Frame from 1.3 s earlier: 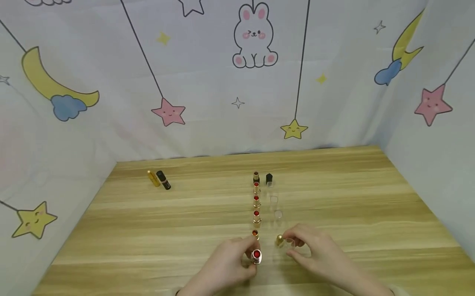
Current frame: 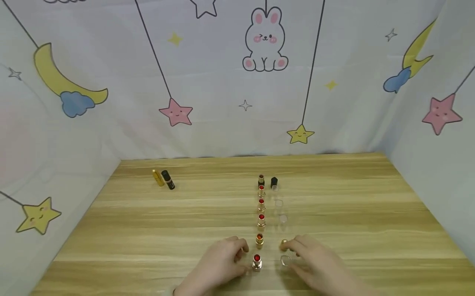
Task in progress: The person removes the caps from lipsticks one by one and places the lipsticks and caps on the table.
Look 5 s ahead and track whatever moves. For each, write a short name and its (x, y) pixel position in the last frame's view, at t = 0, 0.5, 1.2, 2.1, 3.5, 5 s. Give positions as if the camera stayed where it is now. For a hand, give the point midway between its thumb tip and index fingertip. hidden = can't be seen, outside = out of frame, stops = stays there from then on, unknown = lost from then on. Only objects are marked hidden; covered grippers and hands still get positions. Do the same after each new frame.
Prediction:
black lipstick with pink tip: (171, 185) (171, 185) (171, 185) (168, 182) (189, 174) (205, 183)
black lipstick cap: (165, 175) (165, 175) (165, 175) (166, 175) (189, 162) (220, 167)
left hand: (242, 258) (178, 203) (164, 186) (168, 184) (190, 173) (206, 184)
right hand: (278, 254) (237, 184) (171, 166) (161, 176) (184, 162) (215, 166)

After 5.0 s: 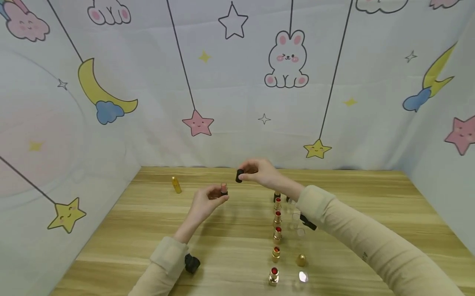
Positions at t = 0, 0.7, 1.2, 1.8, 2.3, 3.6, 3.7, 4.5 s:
black lipstick with pink tip: (224, 191) (229, 192) (232, 196) stops
black lipstick cap: (239, 176) (242, 191) (243, 196) stops
left hand: (224, 192) (228, 192) (230, 197) (230, 198) (206, 197) (175, 186) stops
right hand: (234, 174) (237, 191) (239, 195) (239, 192) (229, 172) (170, 177) stops

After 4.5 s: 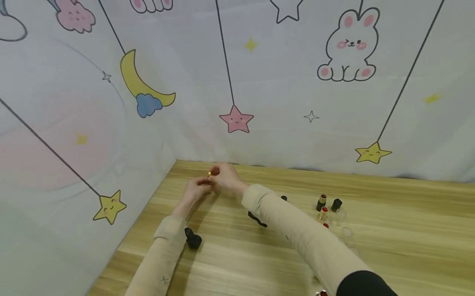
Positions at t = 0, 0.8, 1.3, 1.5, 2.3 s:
gold lipstick: (210, 182) (220, 183) (237, 195) (244, 201) (262, 213)
gold lipstick cap: (210, 174) (219, 174) (237, 184) (244, 186) (279, 216)
left hand: (210, 182) (219, 183) (236, 196) (241, 203) (260, 215)
right hand: (206, 175) (213, 174) (231, 183) (239, 183) (273, 214)

